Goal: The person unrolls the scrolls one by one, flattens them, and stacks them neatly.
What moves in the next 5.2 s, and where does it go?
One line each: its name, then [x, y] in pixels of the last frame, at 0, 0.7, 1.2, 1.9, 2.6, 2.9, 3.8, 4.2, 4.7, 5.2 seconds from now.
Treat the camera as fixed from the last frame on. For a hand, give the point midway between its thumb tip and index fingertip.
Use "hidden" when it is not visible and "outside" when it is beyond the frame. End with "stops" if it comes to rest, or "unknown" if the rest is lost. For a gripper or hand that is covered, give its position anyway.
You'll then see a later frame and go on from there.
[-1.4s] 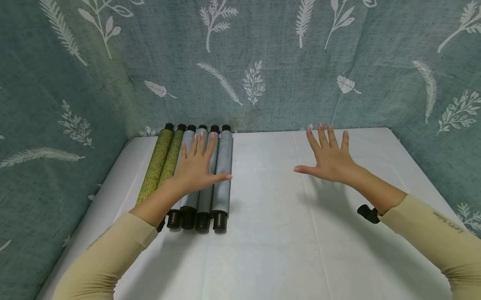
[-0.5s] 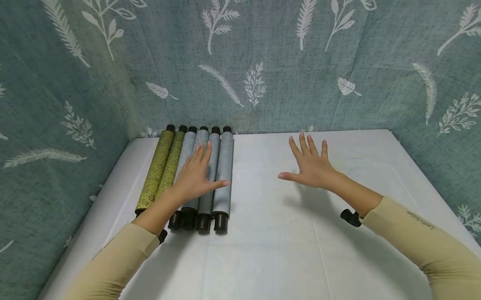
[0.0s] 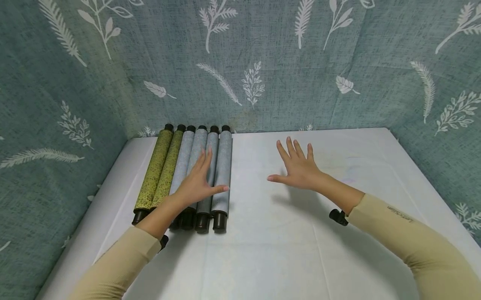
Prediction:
blue-gray double-roller scroll: [216, 171] [216, 171] [216, 171] [216, 171] [217, 172] [218, 172] [232, 176] [244, 170] [261, 167] [282, 168]
left hand: [214, 167] [209, 171] [212, 173] [212, 174] [214, 177] [212, 180] [225, 181] [237, 177] [254, 175] [274, 177]

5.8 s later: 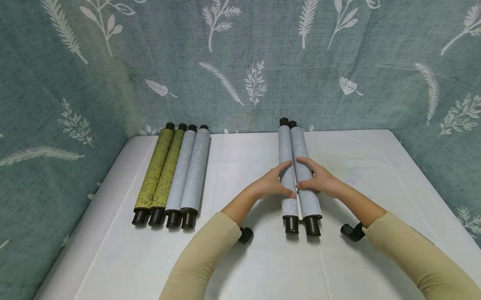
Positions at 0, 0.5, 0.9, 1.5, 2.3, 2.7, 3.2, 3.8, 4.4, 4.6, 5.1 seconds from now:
left hand: [287, 177] [290, 176] [287, 179] [286, 180] [279, 183] [275, 180] [267, 178] [267, 180] [259, 178] stops
right hand: [290, 171] [291, 169] [297, 170] [300, 172] [305, 172] [310, 172] [320, 171] [316, 177] [325, 175] [322, 178] [327, 178]

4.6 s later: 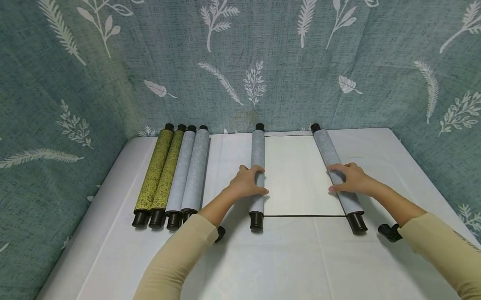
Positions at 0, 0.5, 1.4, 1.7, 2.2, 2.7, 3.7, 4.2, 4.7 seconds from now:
blue-gray double-roller scroll: [296, 171] [299, 171] [302, 171] [301, 171] [302, 170] [302, 170] [307, 171] [314, 171] [312, 171]
left hand: [259, 180] [259, 180] [256, 181] [255, 183] [248, 180] [250, 185] [247, 182] [254, 180] [254, 180]
right hand: [322, 177] [327, 177] [337, 174] [337, 178] [346, 175] [348, 177] [358, 177] [368, 177] [367, 177]

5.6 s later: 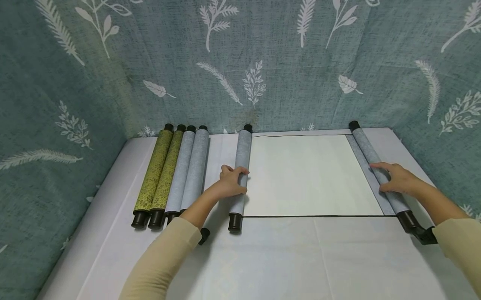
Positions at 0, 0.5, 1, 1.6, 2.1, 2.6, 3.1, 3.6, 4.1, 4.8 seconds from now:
left hand: [241, 181] [241, 183] [239, 180] [238, 180] [232, 179] [231, 178] [227, 177] [221, 171] [198, 164] [174, 167]
right hand: [368, 177] [367, 178] [376, 177] [378, 177] [379, 177] [381, 177] [381, 171] [360, 160] [333, 158] [297, 149]

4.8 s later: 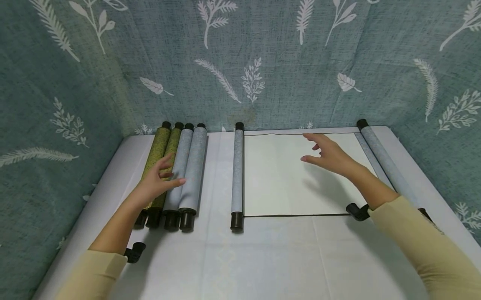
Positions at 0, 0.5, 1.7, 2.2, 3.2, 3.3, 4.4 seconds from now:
blue-gray double-roller scroll: [186, 170] [186, 170] [186, 170] [186, 170] [194, 169] [194, 169] [204, 168]
left hand: [172, 166] [171, 172] [174, 182] [174, 181] [177, 176] [179, 178] [192, 178]
right hand: [296, 147] [280, 151] [228, 150] [208, 160] [191, 172] [193, 172] [208, 172]

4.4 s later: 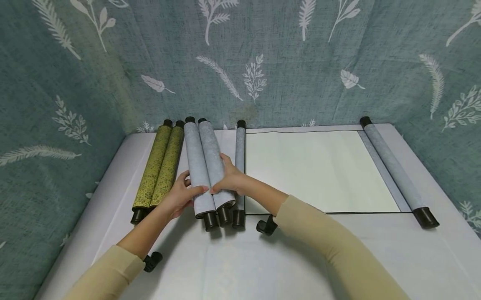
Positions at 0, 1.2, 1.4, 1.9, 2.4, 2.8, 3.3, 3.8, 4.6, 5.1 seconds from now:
blue-gray double-roller scroll: [206, 166] [245, 158] [253, 157] [264, 158] [262, 159] [259, 161] [261, 162] [259, 165] stops
left hand: [193, 176] [229, 170] [235, 171] [242, 169] [240, 167] [249, 167] [244, 166] [243, 167] [237, 167] [242, 170]
right hand: [210, 170] [256, 165] [265, 168] [268, 161] [270, 160] [271, 160] [269, 157] [268, 160] [275, 158] [272, 160]

